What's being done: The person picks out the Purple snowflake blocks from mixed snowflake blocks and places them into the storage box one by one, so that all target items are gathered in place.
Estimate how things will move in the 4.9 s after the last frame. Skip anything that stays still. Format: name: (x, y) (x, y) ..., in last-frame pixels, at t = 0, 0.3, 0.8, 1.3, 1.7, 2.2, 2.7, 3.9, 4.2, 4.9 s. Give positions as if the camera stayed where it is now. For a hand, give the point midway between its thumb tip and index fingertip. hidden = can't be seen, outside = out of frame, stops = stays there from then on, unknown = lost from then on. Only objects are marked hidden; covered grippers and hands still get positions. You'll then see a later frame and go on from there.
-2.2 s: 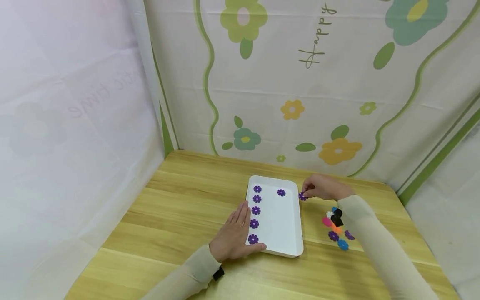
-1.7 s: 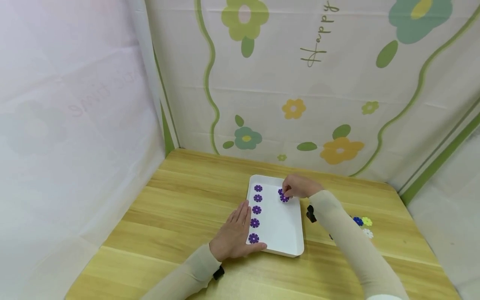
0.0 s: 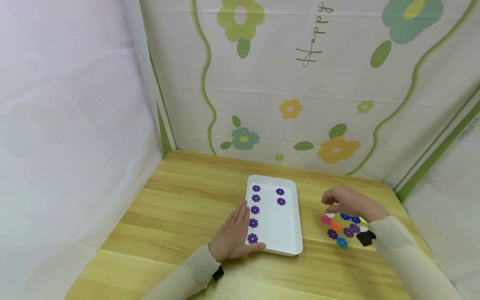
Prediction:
purple snowflake block: (355, 228) (355, 228) (355, 228) (354, 228) (354, 227) (353, 226) (334, 217) (284, 208) (282, 211) (281, 212)
right hand: (325, 212) (348, 222) (361, 232) (356, 233) (357, 233) (359, 228) (338, 218) (285, 208) (283, 210) (289, 207)

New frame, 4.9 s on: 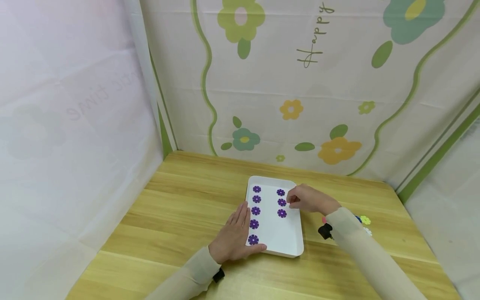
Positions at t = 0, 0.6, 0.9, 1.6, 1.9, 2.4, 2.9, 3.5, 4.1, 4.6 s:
purple snowflake block: (349, 234) (349, 234) (349, 234) (348, 233) (349, 233) (348, 232) (322, 220) (291, 221) (283, 225) (282, 227)
right hand: (290, 208) (327, 222) (345, 230) (350, 238) (350, 238) (352, 233) (325, 219) (292, 221) (283, 224) (288, 221)

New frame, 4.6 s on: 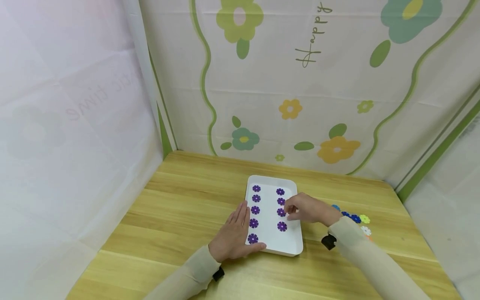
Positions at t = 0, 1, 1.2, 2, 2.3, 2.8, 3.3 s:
purple snowflake block: (333, 234) (333, 234) (333, 234) (329, 234) (328, 235) (321, 224) (301, 223)
right hand: (288, 220) (336, 234) (338, 240) (331, 239) (331, 239) (325, 226) (305, 223)

